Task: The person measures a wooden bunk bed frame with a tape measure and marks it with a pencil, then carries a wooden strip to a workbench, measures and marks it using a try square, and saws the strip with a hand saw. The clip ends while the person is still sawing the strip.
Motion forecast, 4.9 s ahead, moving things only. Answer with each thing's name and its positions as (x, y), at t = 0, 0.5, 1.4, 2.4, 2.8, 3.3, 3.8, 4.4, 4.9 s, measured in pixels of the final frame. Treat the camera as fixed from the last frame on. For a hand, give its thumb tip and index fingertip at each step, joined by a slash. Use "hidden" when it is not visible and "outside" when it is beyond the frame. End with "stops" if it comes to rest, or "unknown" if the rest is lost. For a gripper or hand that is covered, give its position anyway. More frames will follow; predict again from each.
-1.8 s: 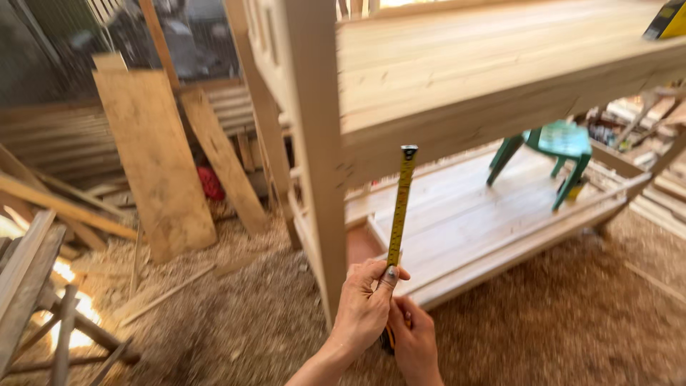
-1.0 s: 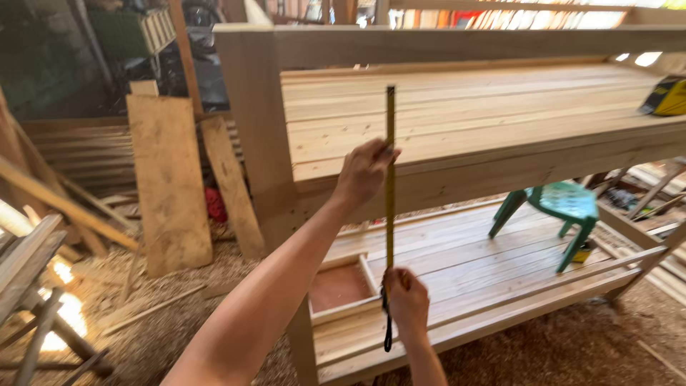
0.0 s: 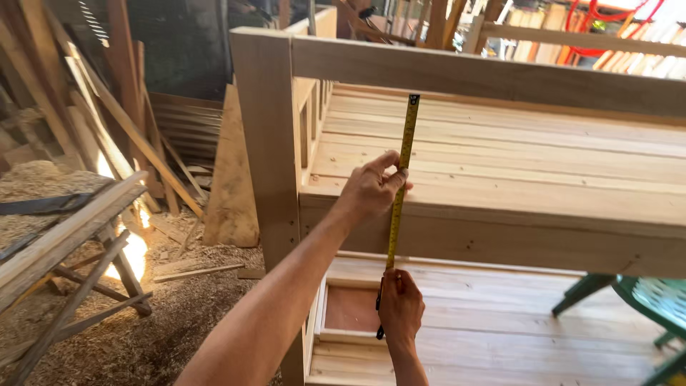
black and yellow tape measure: (386, 289) (390, 268) (376, 273) (228, 300) (134, 290) (106, 262) (84, 260) (101, 252) (88, 248)
orange pencil: hidden hidden hidden (256, 281) (159, 262) (125, 242) (125, 217) (161, 194) (155, 191)
left hand: (407, 174)/(409, 175) (404, 171)/(404, 171) (403, 164)/(405, 166) (230, 216)/(241, 219) (126, 234)/(143, 238) (99, 248)/(103, 253) (83, 242)/(91, 247) (103, 240)/(107, 244) (95, 239)/(91, 245)
right hand: (392, 270)/(385, 281) (396, 246)/(392, 256) (383, 243)/(377, 249) (241, 269)/(236, 275) (145, 259)/(142, 264) (113, 240)/(110, 245) (114, 220)/(115, 224) (151, 194)/(153, 197) (147, 191)/(152, 193)

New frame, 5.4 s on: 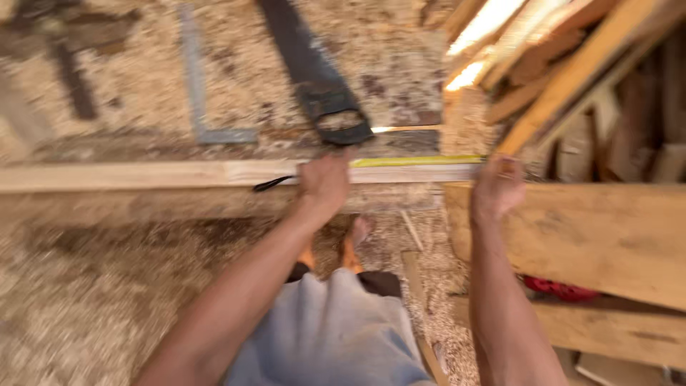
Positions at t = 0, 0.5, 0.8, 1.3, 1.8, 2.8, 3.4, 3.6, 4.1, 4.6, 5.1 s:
black and yellow tape measure: (330, 172) (333, 170) (334, 170) (330, 172) (330, 173) (328, 172) (329, 171) (329, 169) (344, 182) (302, 117) (267, 96)
orange pencil: (504, 174) (495, 159) (501, 170) (452, 154) (427, 163) (425, 172) (424, 170) (424, 168) (462, 161) hidden hidden
metal try square: (196, 91) (196, 91) (196, 91) (196, 91) (196, 91) (196, 91) (196, 91) (196, 91) (196, 91) (196, 91) (186, 72)
left hand: (335, 169)/(343, 155) (344, 165)/(338, 165) (338, 169)/(354, 147) (339, 176)/(354, 149) (342, 178)/(352, 149) (340, 176)/(351, 149) (338, 174)/(351, 149) (337, 173)/(351, 148) (371, 168)/(370, 171) (272, 95)/(271, 95) (201, 96)/(180, 84)
right hand: (496, 151)/(492, 155) (484, 146)/(489, 137) (486, 158)/(491, 153) (435, 143)/(424, 150) (406, 161)/(412, 165) (403, 167)/(409, 173) (402, 166)/(409, 173) (407, 165)/(412, 173) (495, 146)/(468, 144) (300, 126)/(308, 122) (304, 111)/(328, 82)

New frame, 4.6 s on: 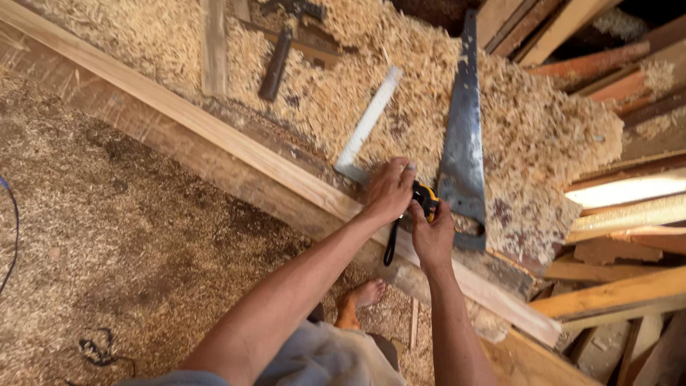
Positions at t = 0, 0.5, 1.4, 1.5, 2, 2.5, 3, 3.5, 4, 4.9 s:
black and yellow tape measure: (424, 200) (414, 173) stops
orange pencil: hidden hidden hidden hidden hidden (489, 349) (491, 339) (483, 367) (558, 277) (523, 237)
long pale wooden strip: (268, 164) (268, 164) (330, 195) (332, 203) (347, 223) (353, 228) (357, 235) (358, 236) (336, 224) (336, 224)
metal try square: (364, 127) (367, 120) (527, 332) (509, 327) (459, 326) (462, 330) (465, 333) (465, 336) (514, 190) (517, 205)
left hand: (407, 168)/(400, 163) (360, 139)/(352, 122) (430, 274)/(445, 244) (429, 283)/(447, 256) (470, 296)/(479, 275) (469, 293)/(476, 274) (471, 296)/(480, 278) (472, 298)/(478, 281) (502, 244)/(495, 237) (446, 209)/(447, 202)
right hand: (414, 204)/(419, 203) (423, 194)/(458, 184) (490, 343)/(506, 347) (476, 341)/(493, 344) (482, 356)/(465, 345) (481, 336)/(483, 330) (482, 329)/(481, 329) (479, 338)/(475, 339) (549, 290)/(555, 280) (454, 234)/(463, 232)

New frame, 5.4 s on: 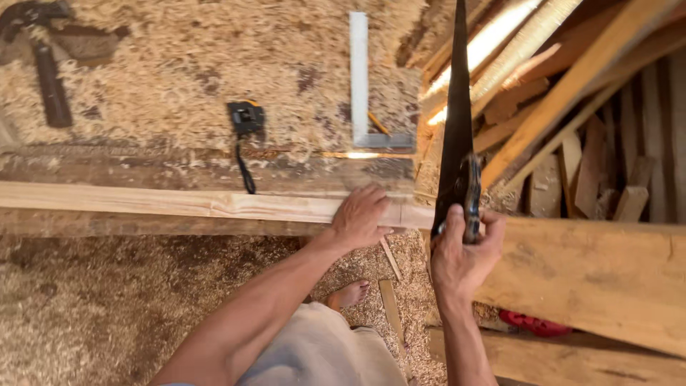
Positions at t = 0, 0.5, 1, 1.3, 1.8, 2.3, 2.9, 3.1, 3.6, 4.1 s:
long pale wooden strip: (225, 205) (271, 200) (281, 207) (283, 209) (282, 210) stops
hand saw with black handle: (459, 134) (444, 233) (437, 251) (438, 247) (433, 235) (437, 262) (426, 193) (434, 262) (430, 257) (428, 196)
left hand: (390, 232)/(388, 202) (415, 208)/(412, 197) (416, 215)/(409, 202) (414, 219)/(407, 206) (411, 220)/(405, 207) (413, 224)/(408, 209) (414, 222)/(407, 208) (412, 226)/(403, 210) stops
right hand: (454, 206)/(466, 215) (453, 298)/(461, 281) (443, 328)/(455, 308) (446, 319)/(456, 298) (443, 306)/(446, 293) (445, 310)/(449, 296) (431, 266)/(431, 259) (440, 298)/(444, 283) (436, 287)/(432, 277) (434, 265)/(433, 255)

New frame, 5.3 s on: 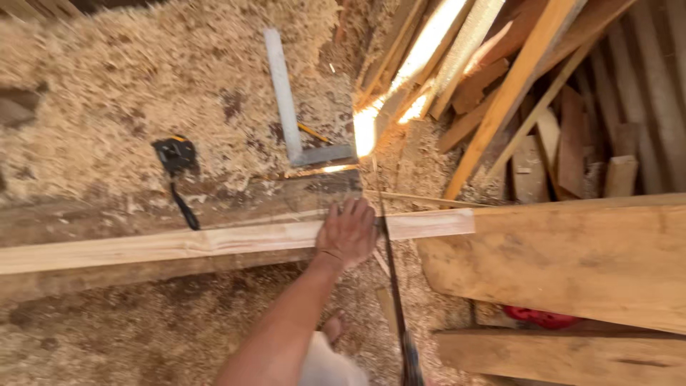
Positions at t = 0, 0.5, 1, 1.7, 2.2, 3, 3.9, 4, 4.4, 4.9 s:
long pale wooden strip: (236, 240) (239, 240) (240, 234) (241, 231) (246, 230) (241, 228) (240, 228) (237, 232) (231, 229) (227, 223)
hand saw with black handle: (393, 279) (392, 263) (384, 204) (391, 281) (394, 303) (380, 204) (381, 206) (384, 252) (379, 207) (380, 226)
left hand: (377, 230)/(363, 218) (374, 231)/(364, 218) (374, 227)/(363, 219) (373, 228)/(362, 220) (375, 230)/(363, 217) (372, 228)/(364, 218) (368, 230)/(359, 221) (371, 229)/(359, 221) (363, 230)/(357, 216) (367, 225)/(358, 214)
right hand: (387, 304)/(393, 286) (389, 288)/(390, 283) (387, 274)/(396, 257) (393, 307)/(400, 292) (402, 366)/(412, 341) (388, 263)/(385, 261) (384, 253)/(386, 245) (386, 305)/(391, 291) (380, 246)/(381, 243) (382, 273)/(384, 266)

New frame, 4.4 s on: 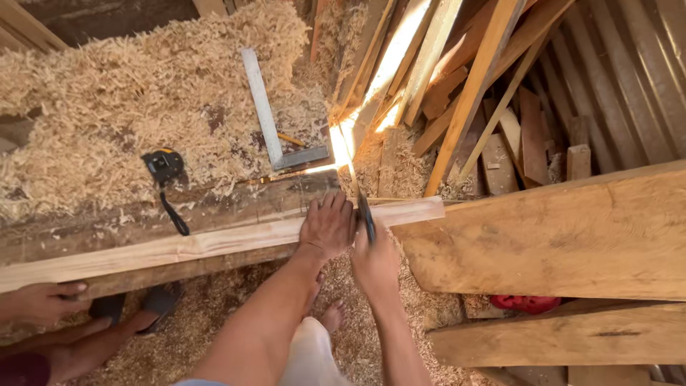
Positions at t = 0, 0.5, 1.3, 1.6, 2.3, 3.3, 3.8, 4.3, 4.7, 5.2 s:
black and yellow tape measure: (163, 165) (163, 165) (163, 165) (163, 165) (163, 165) (163, 165) (176, 160) (195, 152) (284, 175) (321, 240)
orange pencil: (290, 139) (290, 139) (290, 139) (290, 139) (290, 139) (290, 139) (290, 139) (318, 120) (310, 175) (387, 227)
long pale wooden strip: (223, 241) (219, 236) (216, 235) (187, 254) stops
hand saw with black handle: (357, 188) (360, 207) (375, 274) (369, 246) (368, 242) (208, 85) (214, 81) (218, 92) stops
short wooden offcut: hidden hidden hidden (411, 207) (409, 198) (188, 86) (186, 99) stops
left hand: (348, 223)/(342, 211) (351, 216)/(343, 208) (347, 201)/(344, 188) (388, 225)/(379, 208) (385, 200)/(387, 193) (224, 118)/(196, 100) (199, 156)/(181, 138) (200, 141)/(197, 131) (300, 180)/(295, 137) (335, 242)/(333, 211)
right hand: (362, 227)/(364, 226) (367, 254)/(369, 250) (381, 304)/(390, 287) (372, 270)/(379, 259) (375, 265)/(380, 261) (255, 172)/(260, 167) (249, 160)/(252, 152) (335, 127)/(337, 125) (318, 179)/(313, 175) (375, 223)/(380, 225)

